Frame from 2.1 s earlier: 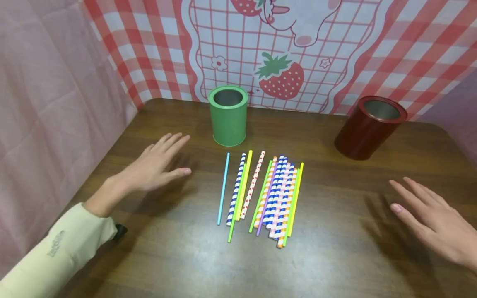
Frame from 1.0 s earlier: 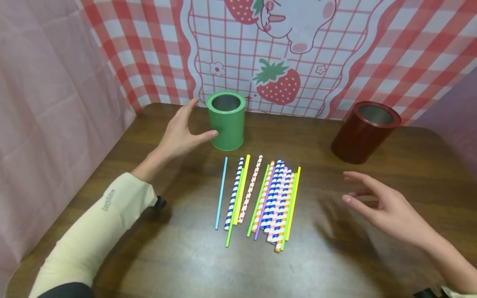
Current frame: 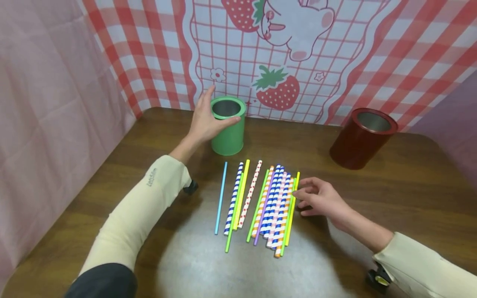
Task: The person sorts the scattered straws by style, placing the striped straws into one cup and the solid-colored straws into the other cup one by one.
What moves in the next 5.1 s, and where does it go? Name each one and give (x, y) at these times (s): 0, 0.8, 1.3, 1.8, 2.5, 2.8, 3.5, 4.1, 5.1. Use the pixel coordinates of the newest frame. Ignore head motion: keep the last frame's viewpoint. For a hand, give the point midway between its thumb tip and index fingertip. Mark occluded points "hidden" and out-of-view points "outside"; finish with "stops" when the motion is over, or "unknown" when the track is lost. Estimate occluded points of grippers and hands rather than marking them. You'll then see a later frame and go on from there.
orange and white striped straw: (285, 216) (283, 215) (282, 209) (284, 209) (282, 192) (277, 178) (262, 136) (255, 92) (255, 85)
right hand: (300, 187) (289, 186) (288, 183) (285, 183) (282, 163) (279, 149) (267, 107) (271, 65) (276, 64)

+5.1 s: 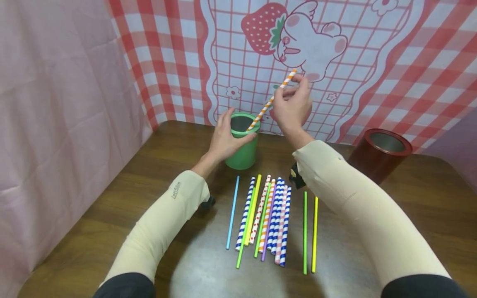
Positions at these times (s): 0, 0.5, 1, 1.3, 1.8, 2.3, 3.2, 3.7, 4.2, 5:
orange and white striped straw: (271, 102) (264, 110) (260, 117) (260, 115) (254, 119) (250, 117) stops
right hand: (291, 84) (281, 96) (274, 105) (271, 109) (269, 112) (273, 129) (286, 168) (288, 190) (289, 195) (288, 187)

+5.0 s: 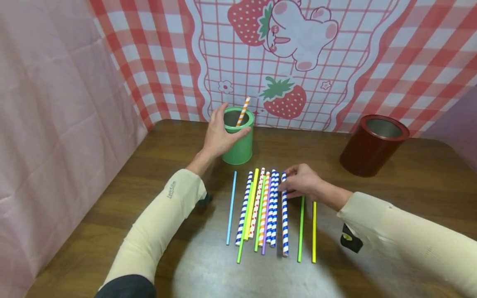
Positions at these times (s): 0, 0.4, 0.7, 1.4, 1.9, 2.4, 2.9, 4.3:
blue and white striped straw: (285, 214) (278, 202) (272, 189) (263, 151) (262, 128) (269, 106) (269, 95) (249, 115)
right hand: (285, 181) (280, 171) (276, 157) (273, 119) (277, 97) (291, 81) (296, 73) (269, 90)

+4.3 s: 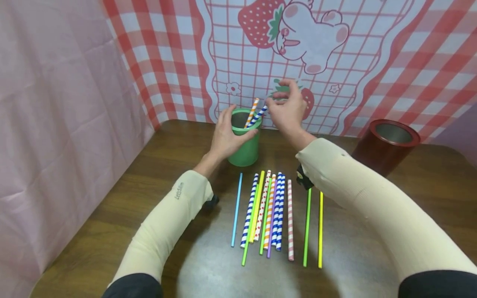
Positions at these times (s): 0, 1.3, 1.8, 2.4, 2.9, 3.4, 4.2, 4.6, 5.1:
pink and white striped straw: (290, 219) (290, 219) (290, 219) (290, 219) (289, 218) (291, 218) (290, 196) (280, 172) (277, 148)
right hand: (277, 92) (280, 131) (287, 146) (294, 171) (290, 189) (290, 190) (293, 164) (290, 140) (296, 120)

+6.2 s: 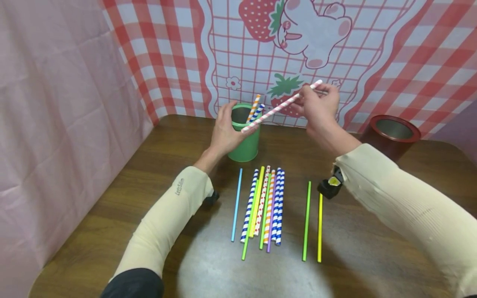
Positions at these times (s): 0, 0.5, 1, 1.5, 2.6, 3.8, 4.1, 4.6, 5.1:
pink and white striped straw: (282, 106) (283, 99) (275, 100) (266, 105) (257, 111) stops
right hand: (312, 90) (313, 85) (300, 87) (286, 91) (288, 119) (282, 174) (281, 178) (281, 181) (283, 177)

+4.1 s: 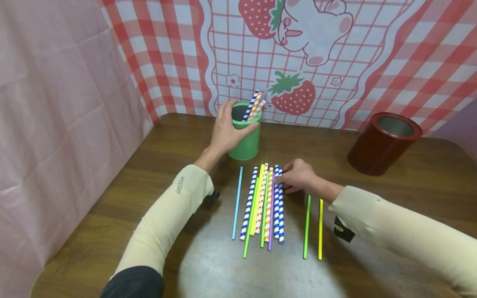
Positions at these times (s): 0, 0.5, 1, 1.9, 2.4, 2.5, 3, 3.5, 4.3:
blue and white striped straw: (281, 206) (282, 207) (283, 202) (272, 167) (272, 144) (272, 138) (274, 116) (280, 97) (274, 98)
right hand: (282, 177) (281, 179) (284, 175) (282, 139) (289, 118) (290, 114) (295, 94) (306, 80) (293, 82)

